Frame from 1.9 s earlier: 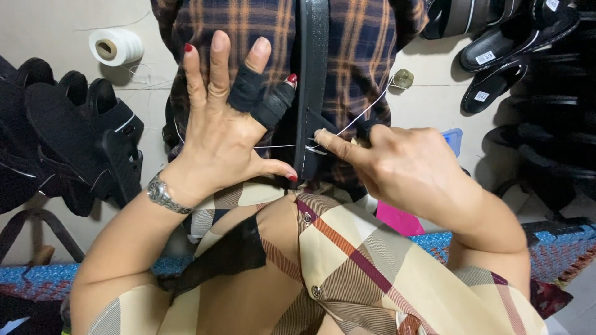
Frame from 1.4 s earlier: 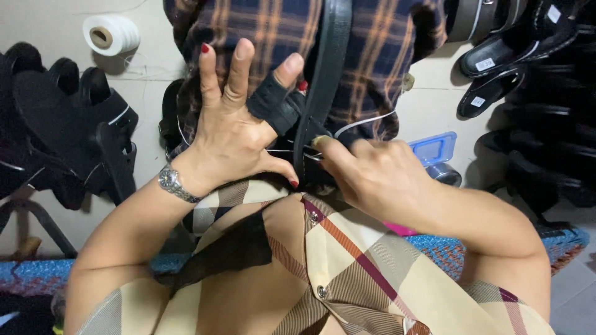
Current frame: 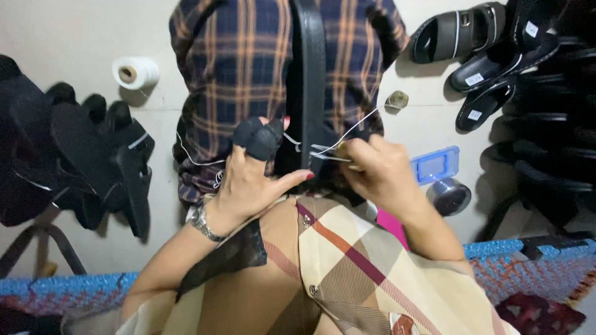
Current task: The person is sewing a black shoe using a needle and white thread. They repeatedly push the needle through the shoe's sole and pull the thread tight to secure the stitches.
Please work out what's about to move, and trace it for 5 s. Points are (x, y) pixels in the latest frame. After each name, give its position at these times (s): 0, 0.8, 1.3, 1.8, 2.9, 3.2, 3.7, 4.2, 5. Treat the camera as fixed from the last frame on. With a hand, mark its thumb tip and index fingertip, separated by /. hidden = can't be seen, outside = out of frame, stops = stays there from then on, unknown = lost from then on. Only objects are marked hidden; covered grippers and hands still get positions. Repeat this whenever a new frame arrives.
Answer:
wooden-handled sewing needle (awl): (346, 158) (370, 173) (369, 166) (566, 152) (355, 142) (356, 139) (345, 141) (339, 133) (408, 175)
white thread: (319, 149) (322, 145) (326, 143) (314, 147) (315, 141) (315, 141) (315, 141) (306, 149) (315, 144)
left hand: (307, 171)/(286, 122) (279, 151)/(274, 131) (281, 151)/(278, 136) (110, 127)/(70, 108) (163, 112)/(119, 89) (300, 184)/(302, 85) (306, 184)/(305, 85) (284, 177)/(283, 125) (295, 161)/(277, 125)
right hand: (348, 160)/(344, 150) (379, 150)/(354, 144) (376, 147)/(365, 152) (582, 129)/(560, 148) (369, 144)/(348, 124) (353, 144)/(329, 131) (354, 151)/(322, 128) (345, 141)/(345, 133) (392, 197)/(381, 158)

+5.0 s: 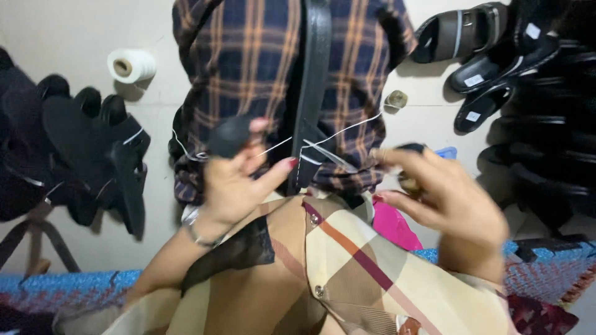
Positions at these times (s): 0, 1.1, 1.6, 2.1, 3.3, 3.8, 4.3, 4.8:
black sandal with white stitching: (310, 95) (310, 95) (310, 95) (310, 95) (311, 85) (311, 87) (309, 82) (313, 94)
wooden-handled sewing needle (awl): (400, 177) (341, 145) (581, 167) (400, 125) (351, 124) (352, 125) (313, 114) (324, 128)
white thread: (307, 144) (313, 134) (310, 136) (316, 140) (306, 134) (306, 134) (306, 134) (295, 129)
left hand: (288, 161)/(269, 125) (282, 165)/(269, 129) (128, 108)/(107, 108) (293, 158)/(294, 115) (298, 175)/(296, 65) (301, 175)/(300, 68) (303, 175)/(304, 78) (288, 141)/(288, 130)
right hand: (384, 198)/(374, 160) (353, 140)/(353, 142) (463, 110)/(469, 102) (376, 141)/(367, 145) (351, 134)/(324, 116) (359, 137)/(324, 116) (317, 137)/(317, 115) (334, 136)/(328, 128)

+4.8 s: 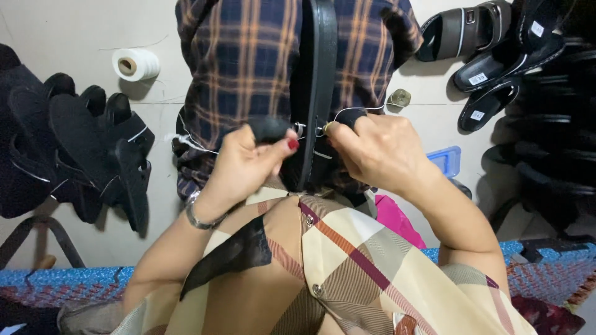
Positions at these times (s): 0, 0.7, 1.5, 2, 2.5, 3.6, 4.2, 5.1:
wooden-handled sewing needle (awl): (328, 129) (336, 140) (369, 157) (358, 155) hidden (357, 135) (350, 134) (334, 128)
white thread: (300, 130) (295, 134) (322, 142) (322, 134) (312, 140) (313, 133) (313, 133) (305, 126)
left hand: (293, 142)/(293, 131) (307, 166)/(289, 152) (323, 172)/(295, 114) (302, 158)/(288, 122) (158, 121)/(130, 111) (177, 112)/(122, 99) (311, 177)/(300, 89) (298, 139)/(297, 123)
right hand: (338, 137)/(332, 129) (338, 150)/(319, 137) (343, 155)/(353, 140) (360, 132)/(348, 124) unknown

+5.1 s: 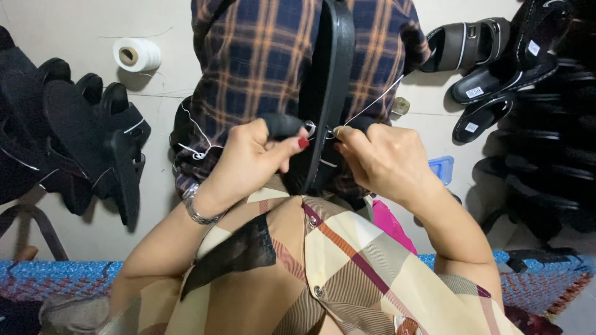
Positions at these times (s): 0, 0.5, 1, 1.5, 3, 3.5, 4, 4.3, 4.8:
black sandal with white stitching: (328, 99) (328, 99) (327, 96) (319, 93) (319, 97) (309, 99) (288, 130) (288, 130) (305, 119)
wooden-handled sewing needle (awl): (339, 132) (400, 168) (372, 144) (543, 130) (325, 78) (326, 98) (332, 130) (336, 149) (333, 145)
white thread: (311, 128) (322, 134) (327, 133) (319, 129) hidden hidden (271, 154) (284, 154) (284, 154)
left hand: (303, 141)/(303, 125) (309, 152)/(270, 144) (325, 164)/(302, 110) (189, 103)/(124, 104) unknown
right hand: (343, 143)/(340, 131) (391, 189)/(387, 152) (346, 148)/(360, 128) (493, 109)/(494, 106) (313, 77)/(334, 39) (307, 97)/(329, 69) (396, 128)/(403, 95) (336, 160)/(315, 142) (337, 158)/(311, 137)

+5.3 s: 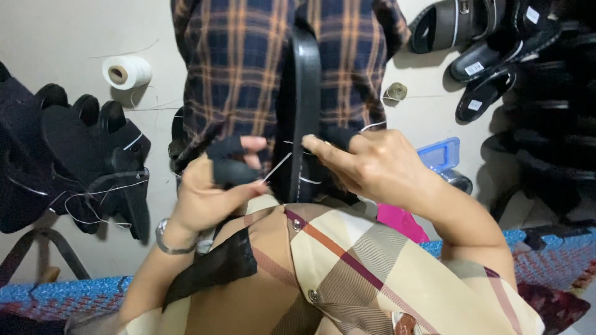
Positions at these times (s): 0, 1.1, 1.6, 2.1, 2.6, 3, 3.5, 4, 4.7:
wooden-handled sewing needle (awl): (323, 146) (368, 137) (362, 152) (423, 133) (377, 113) (431, 88) (350, 131) (351, 128) (328, 126)
white thread: (283, 162) (303, 141) (315, 140) (317, 137) (311, 140) (301, 140) (308, 136) (308, 136) (296, 143)
left hand: (258, 180)/(256, 165) (304, 172)/(266, 152) (313, 160)/(275, 162) (229, 134)/(177, 122) (276, 158)/(238, 171) (193, 191)/(204, 190) (296, 181)/(286, 68) (300, 178)/(291, 70) (272, 156)/(254, 130)
right hand: (332, 155)/(311, 139) (331, 147)/(346, 130) (366, 149)/(352, 139) (427, 110)/(418, 97) (354, 120)/(353, 123) (402, 92)/(407, 79) (350, 140)/(324, 123) (348, 140)/(324, 120) (327, 136)/(334, 131)

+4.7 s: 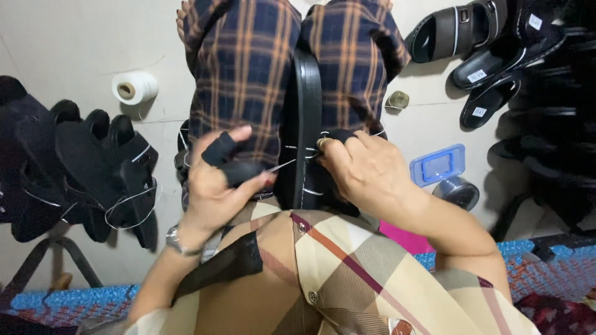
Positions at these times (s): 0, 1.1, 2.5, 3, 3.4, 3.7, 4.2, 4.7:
wooden-handled sewing needle (awl): (322, 145) (360, 157) (382, 152) (365, 162) (455, 147) (379, 156) (395, 98) (349, 142)
white thread: (291, 162) (305, 159) (315, 154) (303, 153) (313, 153) (312, 158) (308, 150) (291, 149)
left hand: (268, 174)/(250, 151) (317, 184)/(277, 145) (328, 182)/(291, 158) (237, 152)/(224, 144) (223, 143)/(191, 135) (283, 212)/(287, 204) (247, 209)/(222, 220) (260, 159)/(222, 75)
right hand: (321, 155)/(328, 149) (318, 180)/(322, 164) (352, 170)/(341, 162) (364, 133)/(360, 131) (442, 132)/(438, 105) (346, 169)/(343, 168) (361, 96)/(366, 88) (344, 152)/(323, 136)

